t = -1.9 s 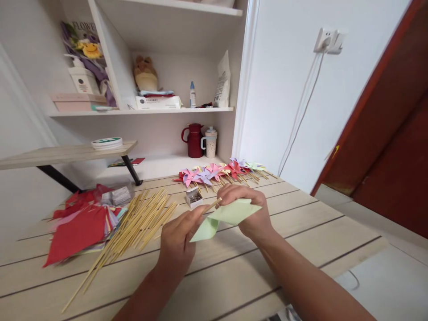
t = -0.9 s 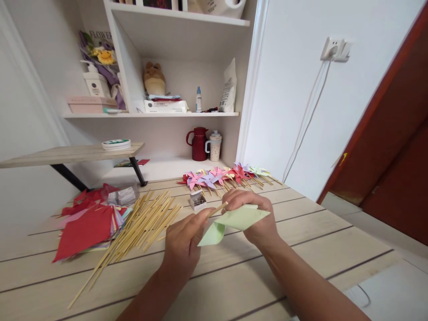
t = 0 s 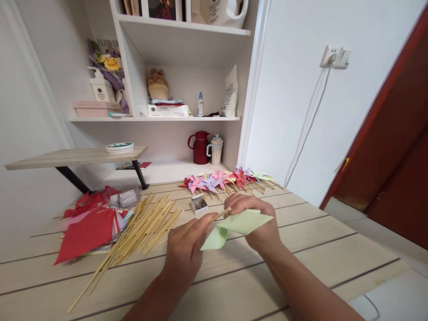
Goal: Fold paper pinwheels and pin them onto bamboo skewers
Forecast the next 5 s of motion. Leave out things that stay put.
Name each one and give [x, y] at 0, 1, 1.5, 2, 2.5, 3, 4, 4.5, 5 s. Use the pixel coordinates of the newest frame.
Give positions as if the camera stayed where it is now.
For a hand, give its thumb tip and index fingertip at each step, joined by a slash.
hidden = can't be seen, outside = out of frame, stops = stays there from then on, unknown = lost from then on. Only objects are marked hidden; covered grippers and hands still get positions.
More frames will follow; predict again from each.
light green paper pinwheel: [235, 226] [226, 227] [229, 224] [231, 225] [232, 224] [232, 225] [224, 231] [227, 228] [228, 229]

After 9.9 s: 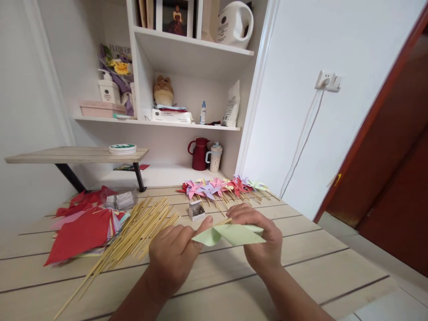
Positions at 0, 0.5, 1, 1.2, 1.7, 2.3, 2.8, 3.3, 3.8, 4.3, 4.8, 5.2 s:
light green paper pinwheel: [229, 235] [231, 241] [237, 248] [236, 249] [237, 247] [233, 244] [234, 243] [236, 247] [238, 252] [237, 247] [233, 235] [211, 212]
bamboo skewer: [217, 224] [217, 231] [219, 235] [220, 235] [221, 234] [218, 233] [218, 235] [219, 237] [218, 239] [218, 237] [216, 233] [194, 228]
left hand: [202, 231]/[206, 232] [197, 237]/[210, 223] [205, 247]/[211, 224] [203, 244]/[212, 225] [204, 242]/[214, 224] [200, 240]/[213, 221] [202, 240]/[216, 222] [203, 243]/[215, 226] [201, 245]/[214, 228] [201, 241]/[213, 226] [201, 239]/[213, 224] [193, 225]/[203, 215]
right hand: [232, 225]/[233, 227] [239, 229]/[252, 211] [241, 235]/[245, 220] [242, 238]/[237, 226] [240, 231]/[236, 228] [241, 233]/[242, 219] [233, 234]/[241, 213] [239, 238]/[244, 233] [238, 238]/[240, 238] [237, 228]/[238, 236] [234, 223]/[237, 230] [222, 213]/[221, 202]

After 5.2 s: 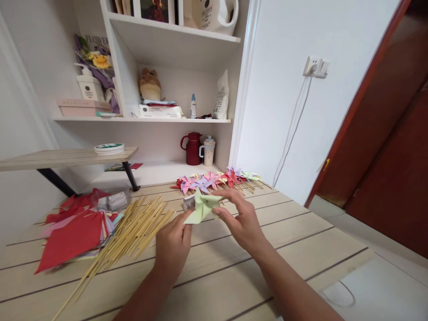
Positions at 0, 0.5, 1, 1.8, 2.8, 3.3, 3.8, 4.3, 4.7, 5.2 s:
light green paper pinwheel: [203, 206] [191, 196] [179, 193] [178, 191] [178, 188] [188, 181] [174, 185] [178, 181] [209, 155] [221, 167]
bamboo skewer: [187, 223] [186, 223] [179, 226] [183, 230] [185, 226] [190, 215] [185, 220] [188, 212] [218, 184] [230, 188]
left hand: [186, 221]/[196, 209] [191, 213]/[194, 217] [184, 208]/[185, 208] [186, 208]/[185, 209] [188, 209]/[189, 218] [193, 214]/[195, 214] [188, 213]/[187, 213] [186, 210]/[191, 209] [184, 210]/[188, 217] [194, 217]/[193, 228]
right hand: [213, 207]/[212, 195] [233, 186]/[228, 180] [195, 215]/[195, 215] [177, 249]/[182, 236] [179, 239]/[186, 243] [185, 229]/[191, 236] [189, 221]/[188, 234] [188, 227]/[194, 232] [217, 191]/[218, 197] [233, 193]/[233, 197]

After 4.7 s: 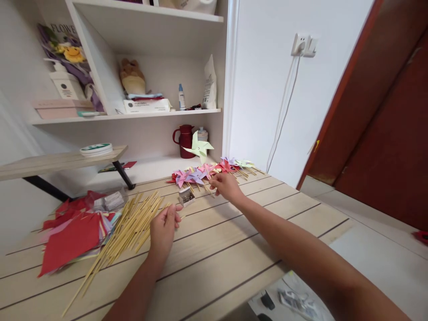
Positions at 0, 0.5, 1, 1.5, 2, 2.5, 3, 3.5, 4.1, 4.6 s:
light green paper pinwheel: [199, 148] [213, 159] [209, 162] [212, 159] [228, 161] [242, 163] stops
bamboo skewer: [210, 176] [223, 178] [219, 178] [221, 176] [237, 174] [250, 173] stops
left hand: [178, 204]/[183, 210] [188, 209]/[189, 220] [193, 217]/[194, 226] [194, 218]/[194, 228] stops
right hand: [210, 182]/[211, 188] [226, 183]/[227, 186] [223, 186]/[224, 189] [223, 184]/[224, 189] unknown

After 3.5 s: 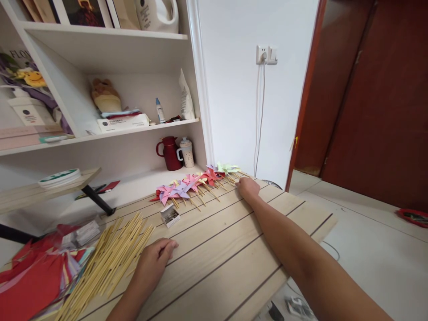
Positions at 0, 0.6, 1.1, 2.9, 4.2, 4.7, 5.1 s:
red paper square: [27, 290] [27, 290] [27, 290] [27, 290] [35, 287] [103, 216] [173, 219]
left hand: [177, 242]/[176, 255] [177, 243]/[176, 256] [178, 243]/[177, 256] [60, 287]/[68, 266] [27, 299]/[40, 299] [106, 235]/[115, 227] [174, 248]/[185, 241]
right hand: [237, 184]/[239, 186] [236, 184]/[239, 187] [235, 184]/[238, 187] [249, 182]/[245, 183] unknown

